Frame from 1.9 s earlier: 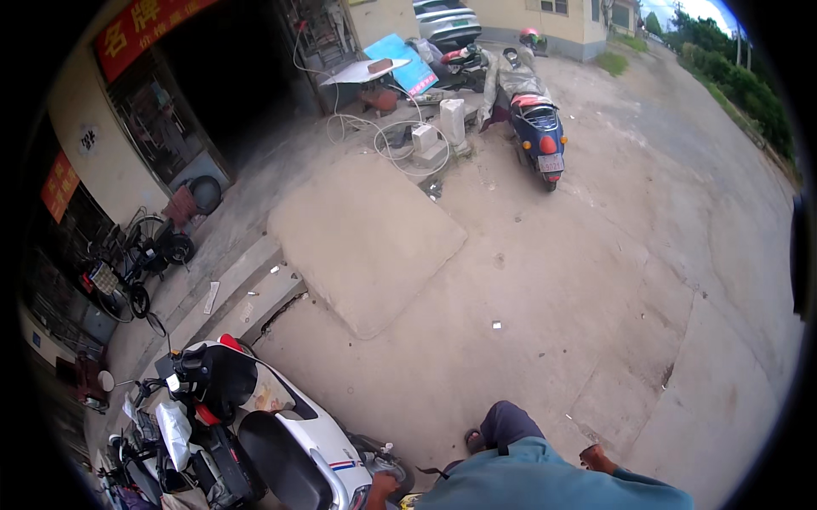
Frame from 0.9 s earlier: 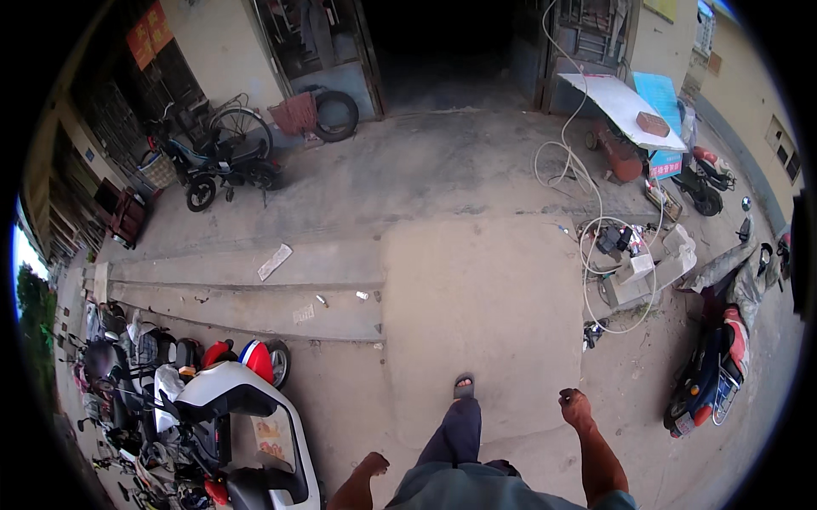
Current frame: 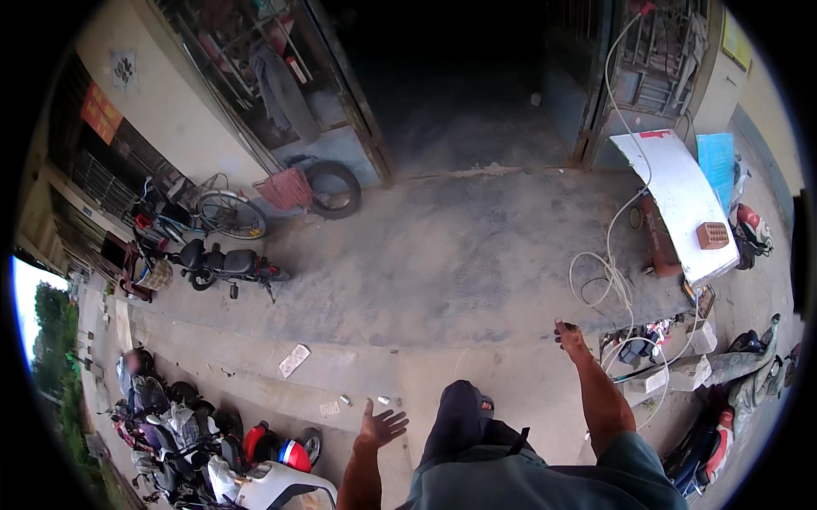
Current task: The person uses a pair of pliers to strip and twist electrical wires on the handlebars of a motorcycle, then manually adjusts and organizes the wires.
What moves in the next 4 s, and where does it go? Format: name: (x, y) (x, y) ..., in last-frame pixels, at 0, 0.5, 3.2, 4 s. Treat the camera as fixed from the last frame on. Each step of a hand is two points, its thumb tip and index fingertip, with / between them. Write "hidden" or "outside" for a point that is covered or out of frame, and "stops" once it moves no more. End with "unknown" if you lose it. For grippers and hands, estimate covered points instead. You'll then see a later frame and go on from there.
left hand: (384, 402)/(398, 403) (354, 171)/(404, 167) (339, 70)/(340, 76) (295, 67)/(292, 73)
right hand: (567, 325)/(562, 334) (508, 150)/(463, 172) (457, 57)/(457, 57) (388, 34)/(387, 35)

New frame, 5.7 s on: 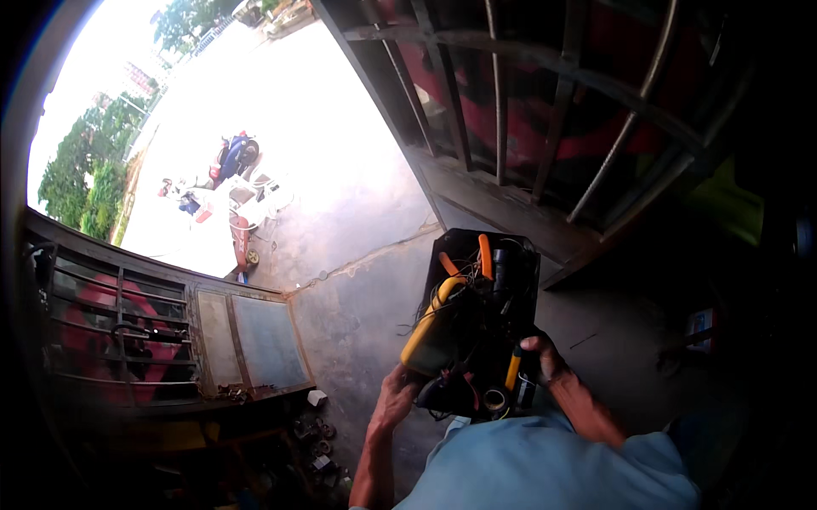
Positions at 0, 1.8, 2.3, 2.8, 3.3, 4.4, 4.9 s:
black tool tray with tools: (475, 325) (248, 70) (261, 38) (278, 29) (284, 24) (302, 15) (313, 9)
left hand: (415, 384)/(421, 363) (230, 128)/(234, 124) (245, 81)/(250, 78) (262, 66)/(267, 66) (269, 52)/(272, 55) (289, 34)/(292, 36) (301, 28)/(303, 28)
right hand: (525, 341)/(504, 325) (266, 75)/(265, 80) (279, 45)/(280, 48) (291, 33)/(291, 35) (296, 28)/(295, 31) (309, 20)/(308, 22) (318, 12)/(317, 14)

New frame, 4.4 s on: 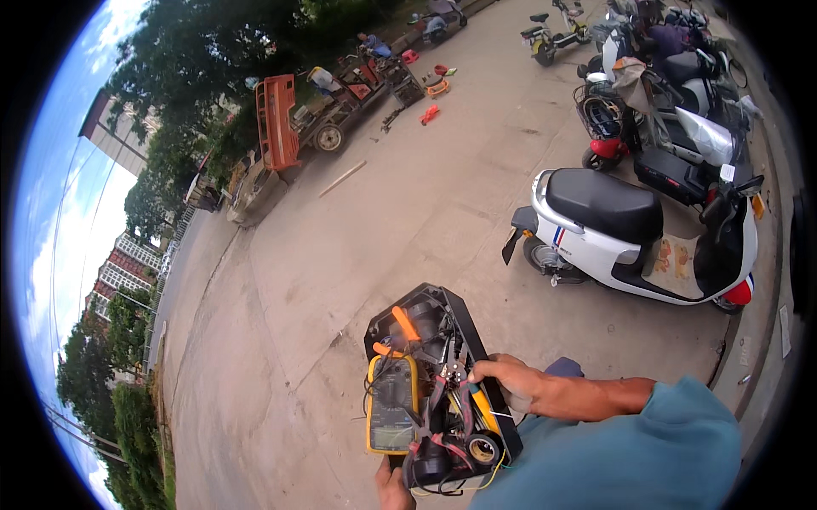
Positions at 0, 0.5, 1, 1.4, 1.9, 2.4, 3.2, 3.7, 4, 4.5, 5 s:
black tool tray with tools: (437, 389) (399, 293) (388, 196) (427, 140) (411, 112) (448, 74) (460, 45) (475, 27) (467, 24) (452, 25) (433, 29)
left hand: (401, 467)/(402, 448) (372, 348)/(377, 338) (355, 221)/(360, 218) (385, 151)/(394, 148) (380, 115)/(386, 116) (412, 71)/(420, 71) (433, 43)/(438, 44) (450, 27)/(454, 27) (445, 24)/(447, 26) (435, 25)/(436, 29) (423, 28)/(424, 30)
right hand: (470, 376)/(463, 381) (406, 258)/(404, 266) (396, 167)/(394, 171) (427, 118)/(426, 121) (414, 90)/(414, 93) (444, 55)/(445, 59) (458, 28)/(457, 31) (472, 14)/(472, 15) (466, 11)/(465, 12) (448, 12)/(447, 14) (428, 15)/(427, 18)

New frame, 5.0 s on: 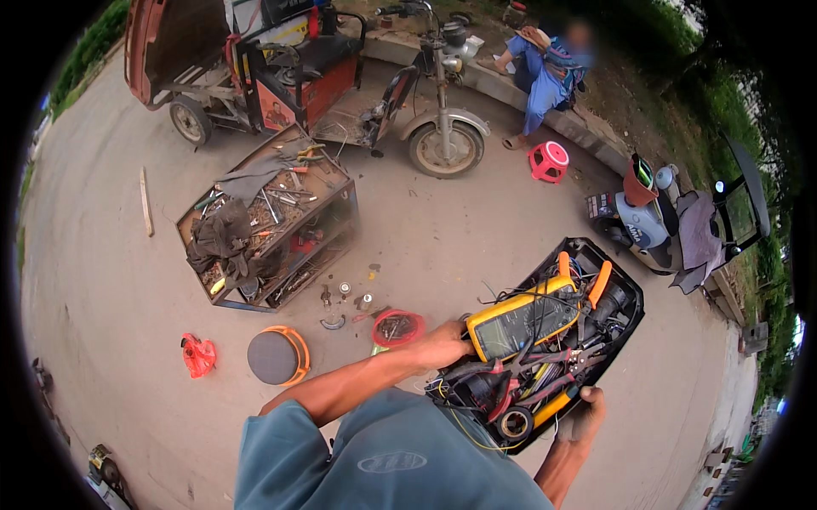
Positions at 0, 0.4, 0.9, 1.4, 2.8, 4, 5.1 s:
black tool tray with tools: (539, 344) (516, 233) (390, 226) (312, 226) (328, 127) stops
orange-handled wire stripping pliers: (582, 283) (582, 283) (582, 283) (582, 283) (305, 48) (497, 104) (455, 83)
left hand: (484, 349)/(488, 338) (501, 261)/(495, 250) (408, 262)/(397, 249) (328, 245)/(327, 248) (270, 97)/(254, 103) (458, 45)/(451, 44) (460, 50)/(456, 48)
right hand: (588, 392)/(586, 361) (580, 214)/(557, 203) (427, 170)/(421, 176) (433, 146)/(428, 151) (487, 137)/(485, 136) (511, 65)/(501, 67) (466, 58)/(461, 67)

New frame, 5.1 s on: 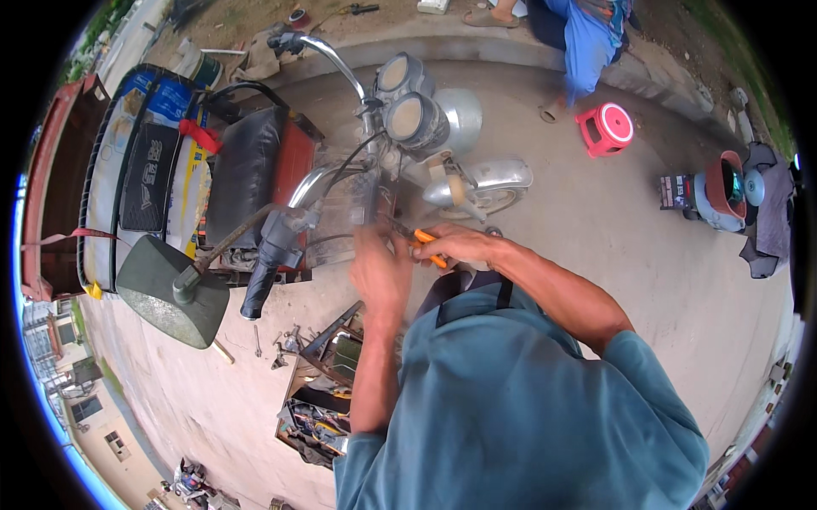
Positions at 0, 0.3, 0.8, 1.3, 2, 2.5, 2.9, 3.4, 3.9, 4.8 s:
orange-handled wire stripping pliers: (421, 242) (421, 240) (423, 245) (419, 239) (424, 237) (426, 239) (414, 233) (413, 230) (426, 228) (441, 200)
thin electrical wires: (383, 232) (382, 231) (388, 239) (390, 234) (385, 230) (388, 233) (390, 236) (377, 224) (389, 230) (415, 225)
left hand: (395, 236)/(386, 233) (395, 234)/(386, 234) (395, 238)/(387, 239) (395, 234)/(391, 234) (398, 236)/(394, 235) (385, 134)/(377, 127) (376, 107)/(369, 108) (390, 215)/(378, 207) (391, 225)/(388, 225) (401, 229)/(393, 210)
right hand: (415, 254)/(415, 257) (418, 251)/(420, 256) (428, 254)/(431, 258) (426, 253)/(436, 252) (433, 252)/(425, 251) (428, 250)/(422, 253) (422, 248)/(419, 250) (422, 242)/(426, 245) (425, 242)/(423, 242) (432, 217)/(434, 204)

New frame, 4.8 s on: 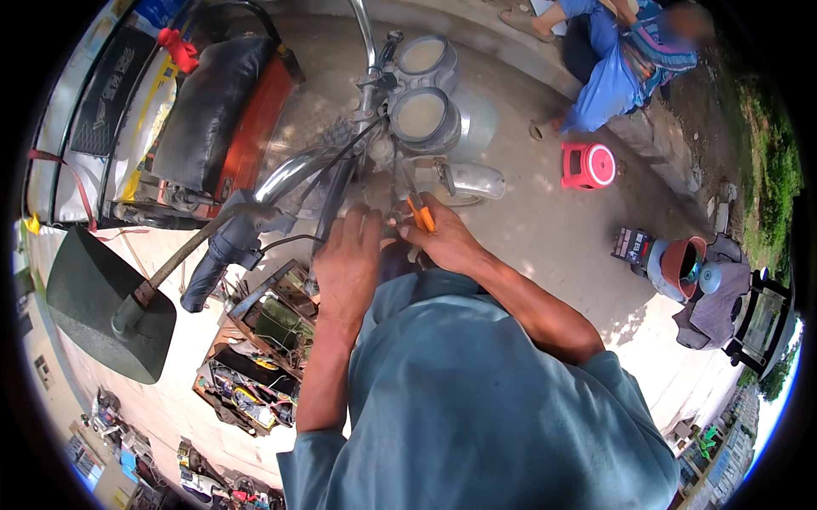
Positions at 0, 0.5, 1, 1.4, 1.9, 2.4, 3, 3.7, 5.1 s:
orange-handled wire stripping pliers: (417, 208) (453, 184) (459, 164) (478, 177) (449, 203) (448, 207) (564, 216) (444, 195) (443, 209)
thin electrical wires: (383, 224) (417, 201) (417, 181) (427, 185) (414, 178) (418, 178) (402, 190) (417, 194) (413, 186)
left hand: (373, 237)/(372, 215) (414, 197)/(421, 184) (417, 183)/(418, 179) (424, 190)/(427, 185) (414, 179)/(418, 175) (416, 180)/(420, 176) (406, 194)/(408, 189) (412, 185)/(414, 184) (414, 185)/(415, 182)
right hand: (407, 228)/(411, 212) (430, 209)/(429, 198) (435, 179)/(447, 161) (443, 184)/(455, 176) (456, 229)/(468, 198) (456, 230)/(465, 210) (533, 209)/(540, 215) (428, 203)/(437, 194) (453, 235)/(460, 218)

